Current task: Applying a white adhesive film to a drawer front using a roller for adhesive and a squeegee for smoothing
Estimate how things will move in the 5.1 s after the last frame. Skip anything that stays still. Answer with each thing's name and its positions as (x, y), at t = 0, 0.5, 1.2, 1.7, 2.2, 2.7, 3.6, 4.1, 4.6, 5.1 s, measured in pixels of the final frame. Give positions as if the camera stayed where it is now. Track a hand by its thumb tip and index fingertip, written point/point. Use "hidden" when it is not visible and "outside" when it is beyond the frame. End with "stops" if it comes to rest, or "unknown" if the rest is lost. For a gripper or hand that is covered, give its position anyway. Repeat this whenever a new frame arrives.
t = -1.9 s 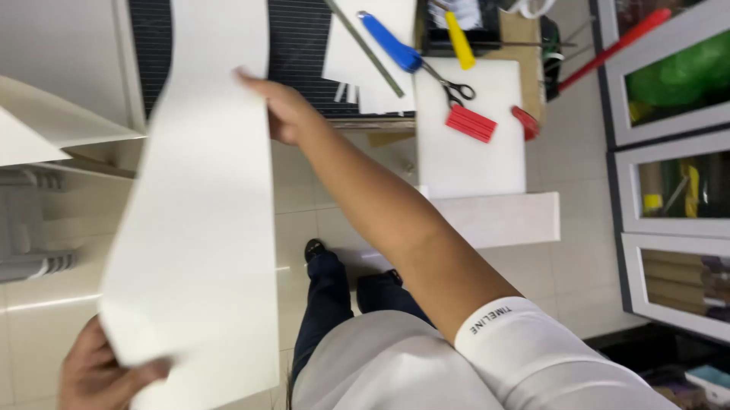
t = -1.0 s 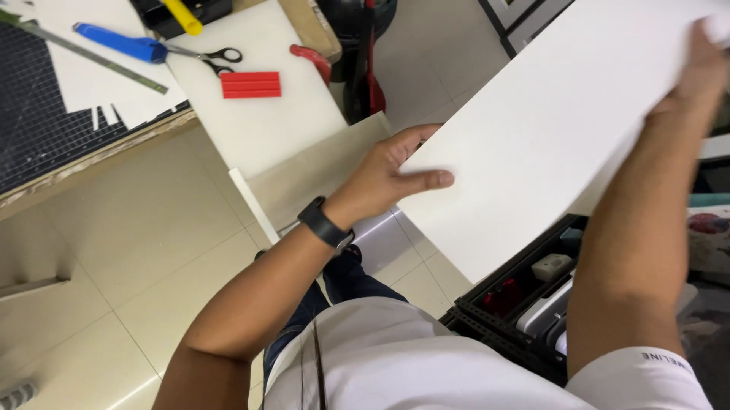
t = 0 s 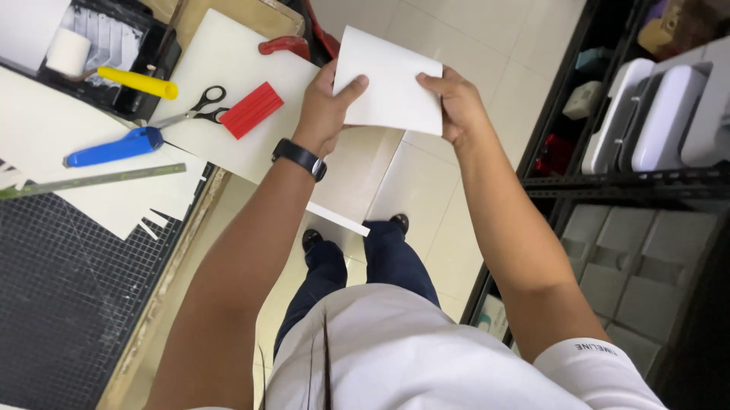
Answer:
white adhesive film sheet: (388, 82) (374, 129) (363, 143) (364, 145) (364, 151) stops
left hand: (366, 77)/(354, 57) (344, 153)/(322, 120) (310, 172)/(305, 146) stops
right hand: (419, 79)/(419, 67) (385, 166)/(398, 152) (366, 220)/(372, 230) (362, 224)/(370, 232) stops

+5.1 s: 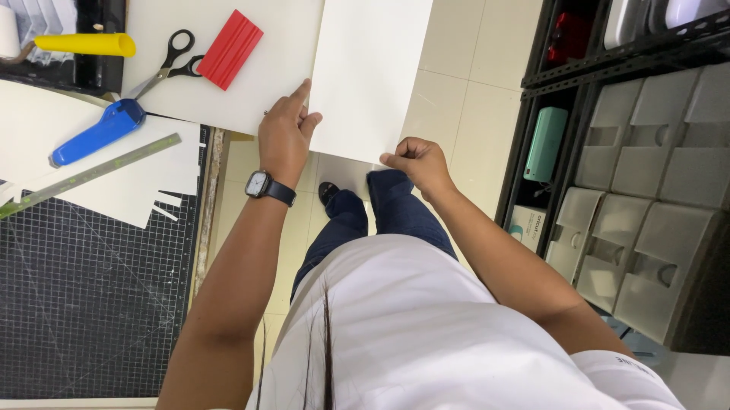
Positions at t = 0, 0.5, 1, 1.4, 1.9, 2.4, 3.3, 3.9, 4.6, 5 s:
white adhesive film sheet: (368, 72) (368, 71) (369, 70) (371, 44) (370, 34) (366, 17) (365, 97) (362, 63) stops
red plastic squeegee: (230, 49) (230, 49) (230, 49) (230, 49) (230, 49) (230, 49) (225, 75) (344, 142) (361, 142) (372, 153)
left hand: (316, 115)/(305, 85) (315, 117)/(302, 82) (313, 117)/(312, 82) (392, 114)/(384, 75) (401, 101)/(360, 59) (406, 95)/(362, 55) (363, 154)/(345, 164) (342, 167)/(334, 159) (364, 175)/(325, 161) (375, 189)/(348, 181)
right hand: (387, 158)/(394, 160) (386, 158)/(393, 160) (385, 158)/(394, 160) (385, 151)/(395, 150) outside/(425, 6) outside (239, 79)/(200, 49) (352, 137)/(342, 143) (370, 137)/(359, 141) (379, 149)/(369, 153)

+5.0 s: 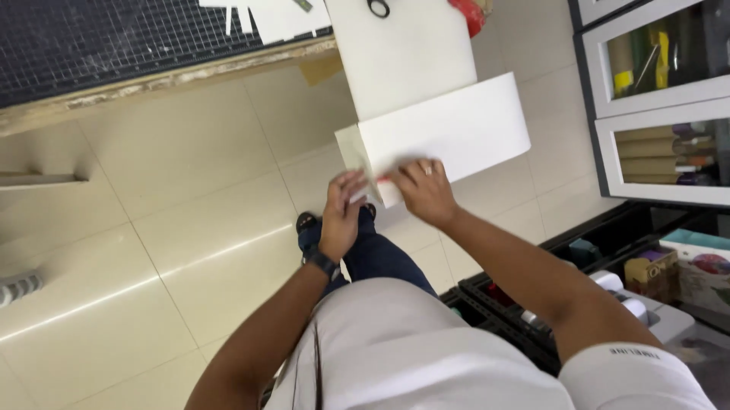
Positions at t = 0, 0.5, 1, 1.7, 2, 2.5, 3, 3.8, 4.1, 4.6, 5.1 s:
red plastic squeegee: (386, 179) (371, 133) (386, 190) (388, 190) (387, 189) (388, 191) (390, 188) (381, 124) (477, 98) (405, 133) (383, 155)
left hand: (357, 199)/(352, 171) (354, 188)/(351, 146) (354, 185)/(354, 146) (353, 185)/(361, 147) (355, 184)/(362, 146) (356, 184)/(365, 146) (356, 184)/(363, 147) (358, 182)/(363, 146) (357, 179)/(362, 147) (366, 163)/(368, 147) (370, 158)/(370, 147)
right hand: (394, 181)/(387, 175) (383, 136)/(376, 130) (397, 188)/(391, 185) (398, 190)/(392, 186) (399, 188)/(396, 187) (398, 185)/(395, 185) (400, 184)/(397, 183) (387, 142)/(390, 130) (480, 120)/(498, 89) (416, 156)/(412, 149) (393, 177)/(386, 154)

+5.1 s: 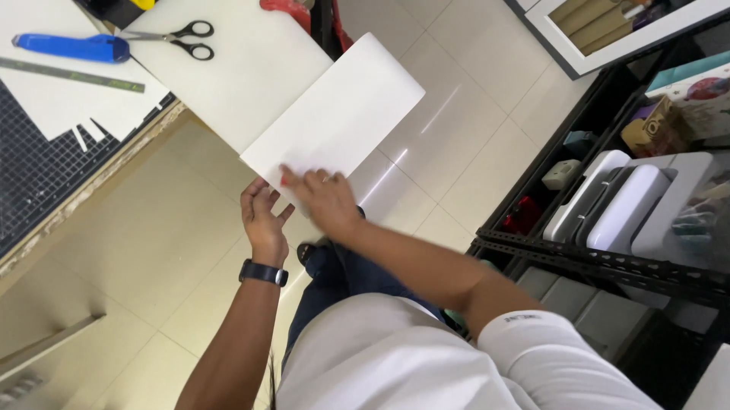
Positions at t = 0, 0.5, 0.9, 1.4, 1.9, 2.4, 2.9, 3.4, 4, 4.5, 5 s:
white adhesive film sheet: (336, 120) (336, 120) (336, 120) (336, 120) (336, 120) (336, 120) (336, 120) (336, 120) (336, 120) (334, 122) (323, 129)
red plastic squeegee: (287, 179) (331, 100) (320, 99) (339, 84) (298, 183) (283, 189) (246, 163) (304, 170) (334, 145) (406, 101) (333, 159)
left hand: (265, 191)/(264, 180) (257, 193)/(261, 180) (258, 193)/(260, 179) (258, 192)/(262, 180) (251, 195)/(258, 179) (253, 194)/(258, 177) (253, 199)/(258, 181) (267, 197)/(261, 181) (269, 200)/(258, 186) (351, 169)/(340, 145) (335, 182)/(321, 152)
right hand: (306, 193)/(287, 177) (351, 119)/(346, 105) (338, 115)/(332, 103) (356, 107)/(348, 67) (323, 184)/(293, 177) (293, 184)/(280, 187) (261, 159)/(241, 157) (323, 187)/(312, 170) (354, 154)/(346, 145) (401, 101)/(404, 92) (344, 178)/(334, 152)

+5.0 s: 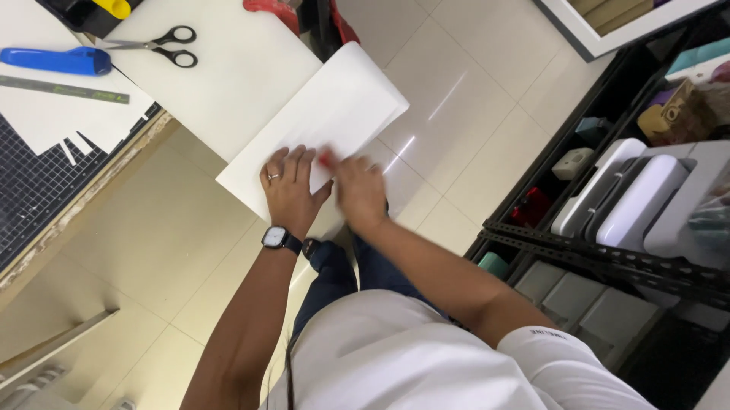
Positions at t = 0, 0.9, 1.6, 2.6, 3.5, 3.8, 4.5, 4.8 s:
white adhesive film sheet: (316, 128) (316, 125) (310, 123) (293, 151) (291, 163) stops
red plastic squeegee: (326, 158) (322, 129) (390, 99) (363, 117) (313, 89) (332, 106) (286, 124) (327, 126)
shallow white drawer box: hidden hidden hidden (276, 242) (275, 246) (275, 249) (271, 248) (283, 221)
left hand: (330, 182)/(313, 152) (325, 184)/(298, 139) (331, 181)/(310, 137) (355, 157)/(344, 122) (353, 162)/(331, 129) (355, 165)/(333, 135) (337, 176)/(314, 146) (300, 215)/(229, 212)
right hand: (339, 177)/(327, 152) (345, 145)/(321, 122) (384, 100)/(386, 86) (374, 112)/(360, 112) (324, 81)/(311, 83) (343, 99)/(334, 101) (296, 121)/(286, 121) (339, 124)/(321, 118)

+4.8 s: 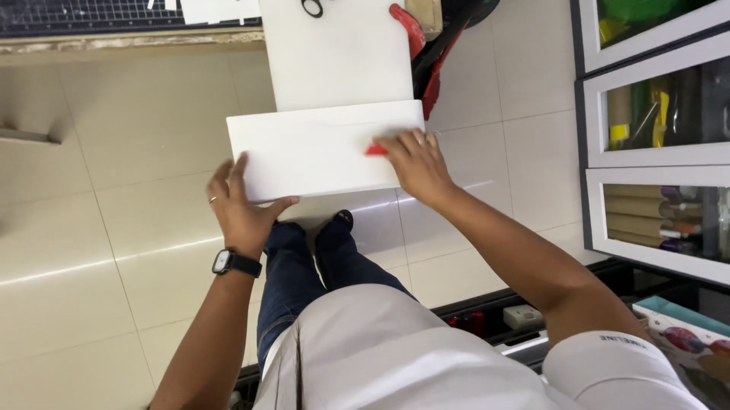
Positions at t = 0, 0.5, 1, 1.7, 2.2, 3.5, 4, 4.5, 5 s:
white adhesive film sheet: (325, 150) (348, 151) (367, 145) stops
red plastic squeegee: (376, 149) (348, 141) (325, 157) (290, 160) (364, 119) (414, 120) (359, 127) (289, 149) (373, 167)
shallow white drawer box: (278, 194) (324, 173) (368, 153) stops
left hand: (297, 201)/(243, 152) (325, 197)/(246, 146) (339, 197)/(274, 147) (336, 195)/(275, 146) (336, 198)/(275, 148) (335, 199)/(275, 149) (330, 200)/(271, 152) (272, 154)/(274, 151) (314, 196)/(273, 147)
right hand: (387, 156)/(377, 141) (360, 145)/(353, 140) (341, 160)/(328, 154) (309, 160)/(295, 155) (377, 124)/(370, 114) (415, 137)/(422, 113) (363, 150)/(372, 133) (291, 170)/(291, 134) (379, 188)/(381, 171)

